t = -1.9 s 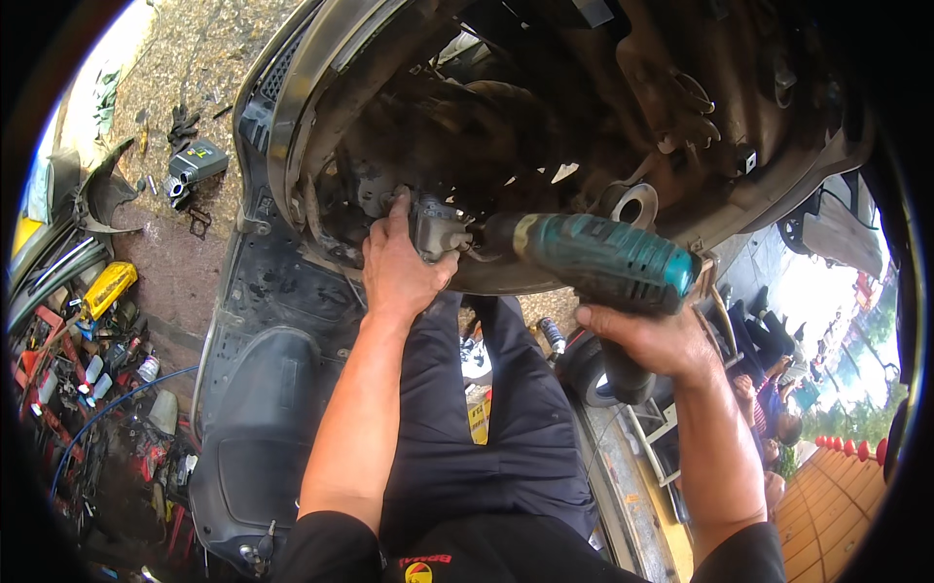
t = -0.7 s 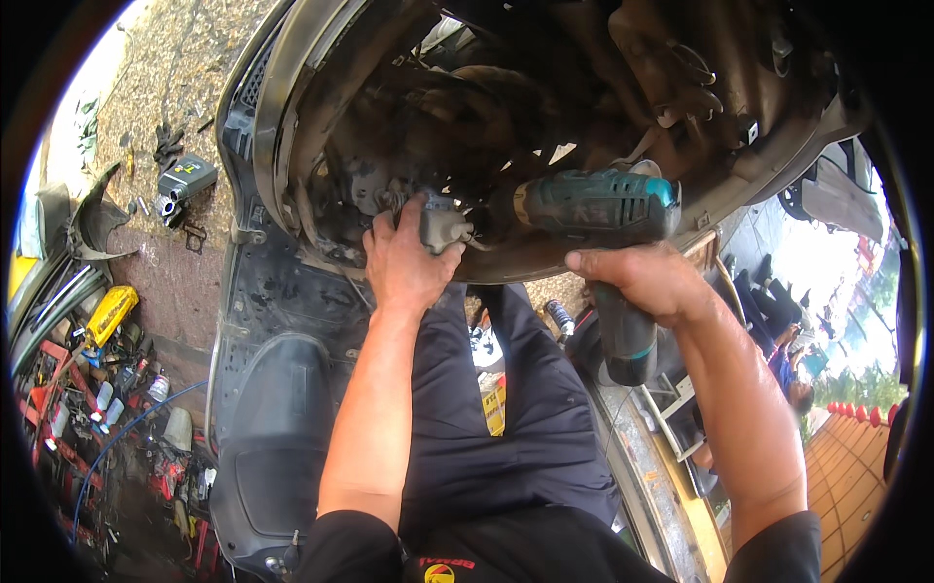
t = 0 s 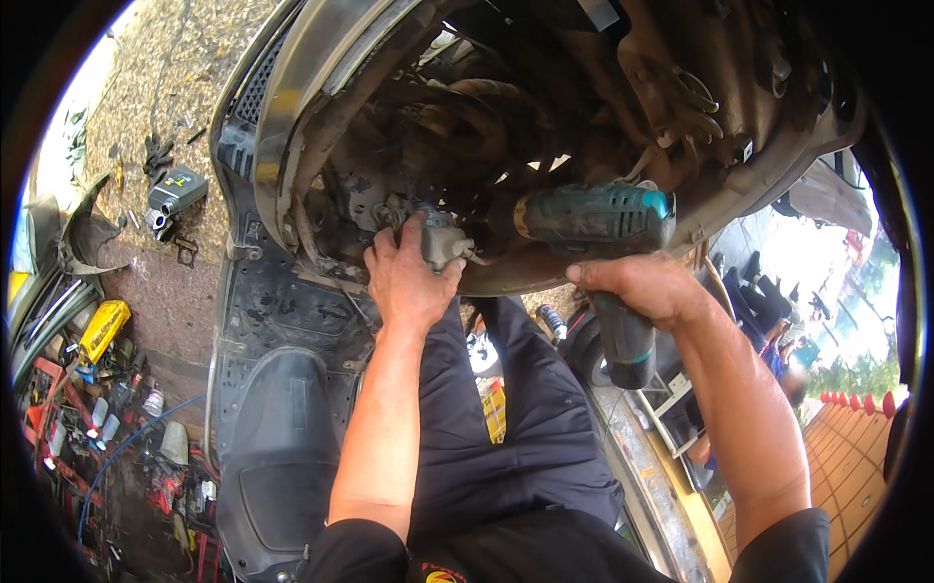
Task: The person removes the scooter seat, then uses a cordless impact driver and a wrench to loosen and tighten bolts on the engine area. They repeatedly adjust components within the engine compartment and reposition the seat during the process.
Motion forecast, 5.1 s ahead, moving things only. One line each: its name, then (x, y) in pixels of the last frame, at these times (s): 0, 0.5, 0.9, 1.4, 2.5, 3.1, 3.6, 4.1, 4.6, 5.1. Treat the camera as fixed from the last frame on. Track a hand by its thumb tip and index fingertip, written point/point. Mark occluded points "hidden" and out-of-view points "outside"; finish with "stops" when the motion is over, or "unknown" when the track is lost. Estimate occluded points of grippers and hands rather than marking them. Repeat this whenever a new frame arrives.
teal cordless drill: (598, 220) (608, 236) (466, 361) (327, 341) (316, 333) stops
metal carburetor with hoses: (442, 240) (441, 243) (424, 249) (414, 248) (432, 193) (434, 179) (412, 192) (387, 181) (400, 184) (405, 179)
left hand: (452, 264)/(418, 213) (455, 265)/(418, 215) (369, 370)/(397, 338) (287, 336)/(293, 335) (400, 204)/(399, 189) (411, 200)/(395, 185) (370, 221)/(375, 184) (356, 216)/(362, 176) (362, 216)/(361, 177) (369, 206)/(365, 178)
right hand: (567, 274)/(570, 270) (590, 291)/(587, 263) (461, 414)/(458, 409) (453, 284)/(440, 213) (464, 180)/(453, 156) (494, 182)/(495, 169) (500, 202)/(496, 161) (470, 132)/(456, 101) (484, 139)/(498, 119) (456, 169)/(452, 161)

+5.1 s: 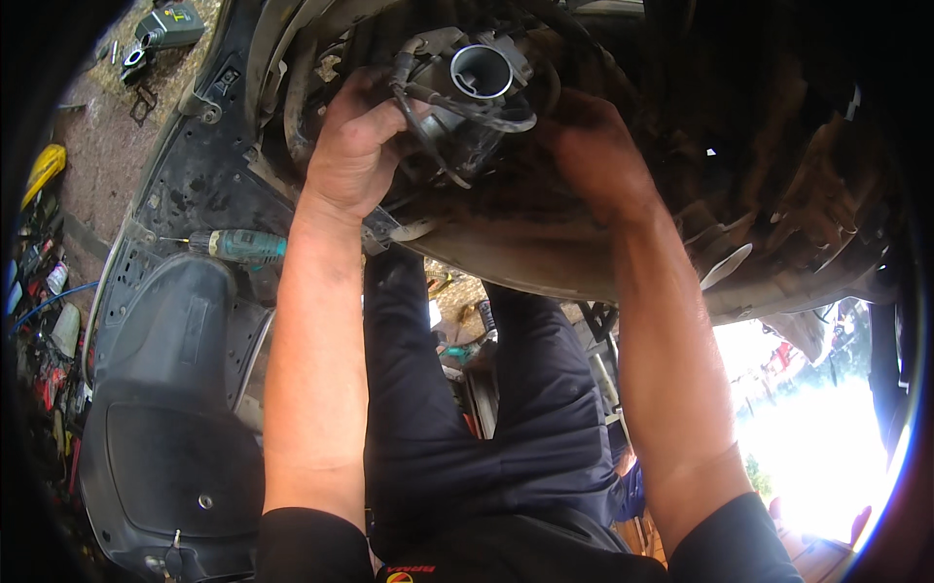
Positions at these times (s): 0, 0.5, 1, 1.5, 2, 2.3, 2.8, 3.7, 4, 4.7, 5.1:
metal carburetor with hoses: (467, 90) (484, 89) (501, 99) (509, 103) (514, 113) (508, 106) (511, 121) (511, 127) (511, 127) (515, 122) (522, 118)
orange-handled screwdriver: (302, 268) (302, 268) (302, 268) (302, 268) (302, 268) (302, 268) (302, 268) (314, 256) (337, 332) (746, 193) (703, 148)
left hand: (411, 96)/(419, 63) (433, 93)/(432, 58) (457, 95)/(446, 69) (472, 102)/(444, 80) (489, 135)/(441, 98) (517, 132)/(455, 92) (532, 160)/(461, 106) (323, 272)/(309, 271) (357, 338)/(353, 332) (511, 172)/(501, 71) (520, 158)/(498, 65)
right hand: (530, 114)/(524, 103) (565, 122)/(565, 115) (559, 131)/(555, 117) (532, 135)/(541, 119) (512, 157)/(528, 137) (552, 153)/(560, 128) (573, 171)/(573, 143) (437, 341)/(433, 323) (399, 380)/(387, 311) (729, 189)/(717, 175) (675, 143)/(661, 150)

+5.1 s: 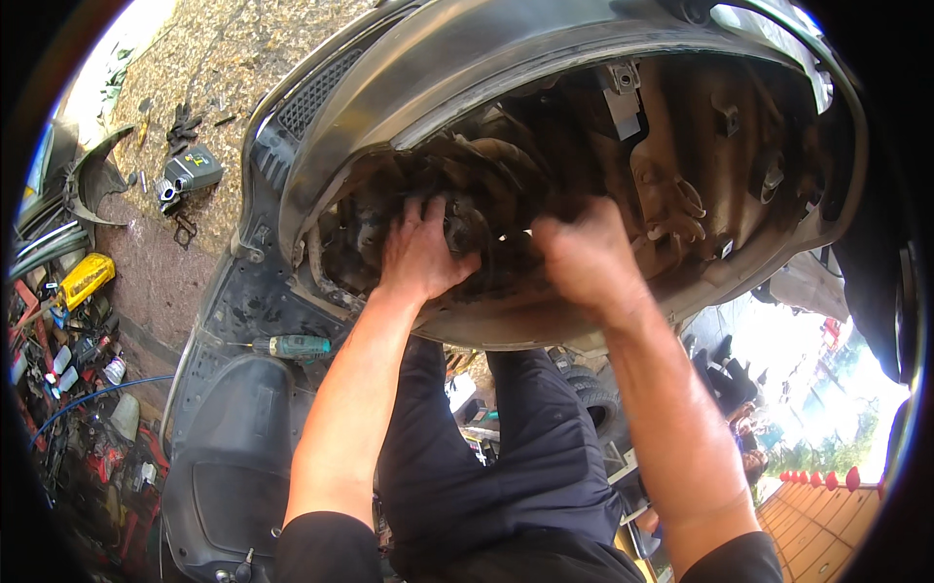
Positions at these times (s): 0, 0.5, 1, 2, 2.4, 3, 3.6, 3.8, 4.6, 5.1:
metal carburetor with hoses: (458, 230) (435, 222) (426, 217) (420, 220) (432, 219) (445, 202) stops
orange-handled screwdriver: (546, 223) (524, 232) (524, 229) (522, 226) (521, 233) (513, 240) (513, 237) (517, 239) (518, 307) (488, 254)
left hand: (467, 257)/(436, 192) (445, 204)/(426, 188) (426, 180)/(428, 185) (420, 188)/(415, 182) (457, 242)/(408, 169) (465, 222)/(421, 174) (460, 226)/(418, 179) (451, 225)/(426, 188) (459, 222)/(448, 177) (451, 226)/(440, 181)
right hand: (539, 222)/(542, 226) (510, 242)/(520, 234) (511, 242)/(518, 235) (511, 245)/(517, 237) (509, 243)/(515, 234) (505, 250)/(514, 240) (511, 248)/(519, 238) (521, 250)/(525, 238) (534, 331)/(540, 298) (497, 260)/(489, 253)

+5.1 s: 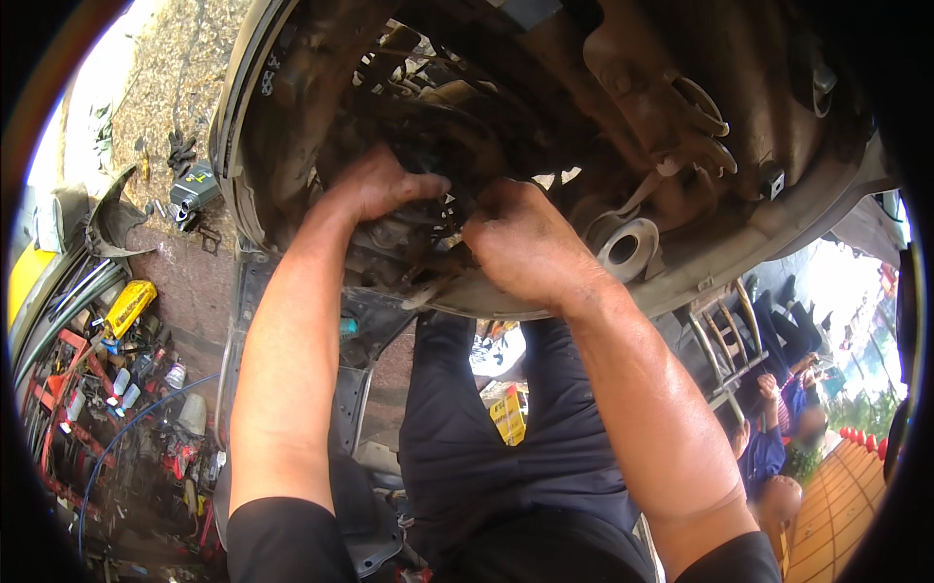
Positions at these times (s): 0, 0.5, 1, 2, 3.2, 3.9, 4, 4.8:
metal carburetor with hoses: (423, 157) (423, 156) (421, 162) (397, 189) (424, 167) (433, 154) (434, 155) (455, 162)
orange-handled screwdriver: (477, 216) (461, 209) (456, 207) (514, 332) (332, 331) stops
left hand: (434, 191)/(420, 142) (444, 180)/(422, 133) (444, 173)/(408, 132) (433, 213)/(371, 192) (412, 267)/(437, 254) (459, 196)/(471, 152) (455, 194)/(460, 151) (462, 187)/(446, 154)
right hand: (474, 226)/(474, 216) (447, 216)/(454, 203) (439, 209)/(453, 193) (494, 374)/(505, 332) (382, 174)/(377, 153) (401, 178)/(399, 163) stops

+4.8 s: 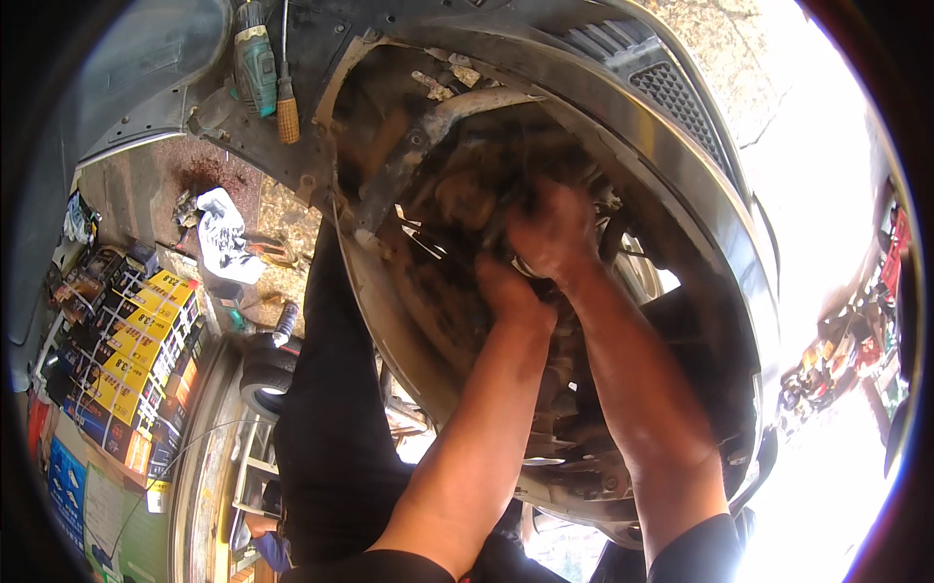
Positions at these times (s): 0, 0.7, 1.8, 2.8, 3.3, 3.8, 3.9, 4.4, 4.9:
left hand: (486, 246)/(514, 221) (484, 255)/(512, 232) (484, 258)/(514, 240) (494, 256)/(511, 239) (493, 257)/(513, 240) (495, 252)/(515, 233) (496, 253)/(514, 236) stops
right hand: (514, 207)/(521, 192) (516, 203)/(520, 209) (525, 202)/(529, 202) (522, 197)/(524, 192) (524, 168)/(530, 169) (524, 182)/(521, 183) (524, 182)/(523, 184) (526, 191)/(537, 198) (524, 176)/(535, 189)

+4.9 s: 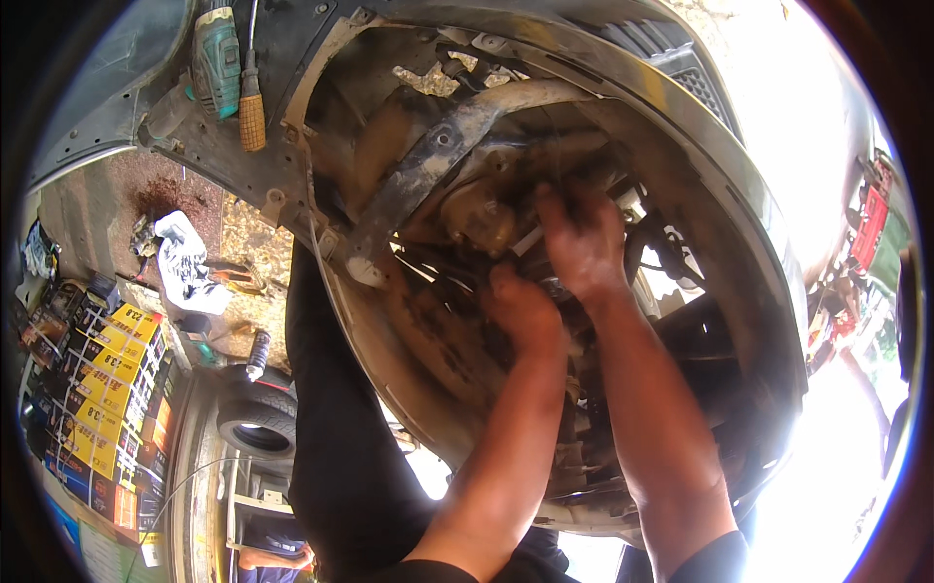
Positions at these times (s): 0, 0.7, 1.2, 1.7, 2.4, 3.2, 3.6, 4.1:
left hand: (500, 264)/(513, 256) (506, 275)/(514, 271) (492, 259)/(503, 248) (482, 253)/(497, 237) (470, 266)/(456, 240) (234, 126)/(223, 107) (420, 187)/(427, 143) (524, 284)/(572, 205)
right hand: (540, 190)/(548, 202) (532, 191)/(542, 198) (533, 189)/(542, 196) (527, 183)/(532, 191) (540, 332)/(542, 323) (416, 345)/(418, 333) (382, 309)/(380, 300) (493, 294)/(503, 290)

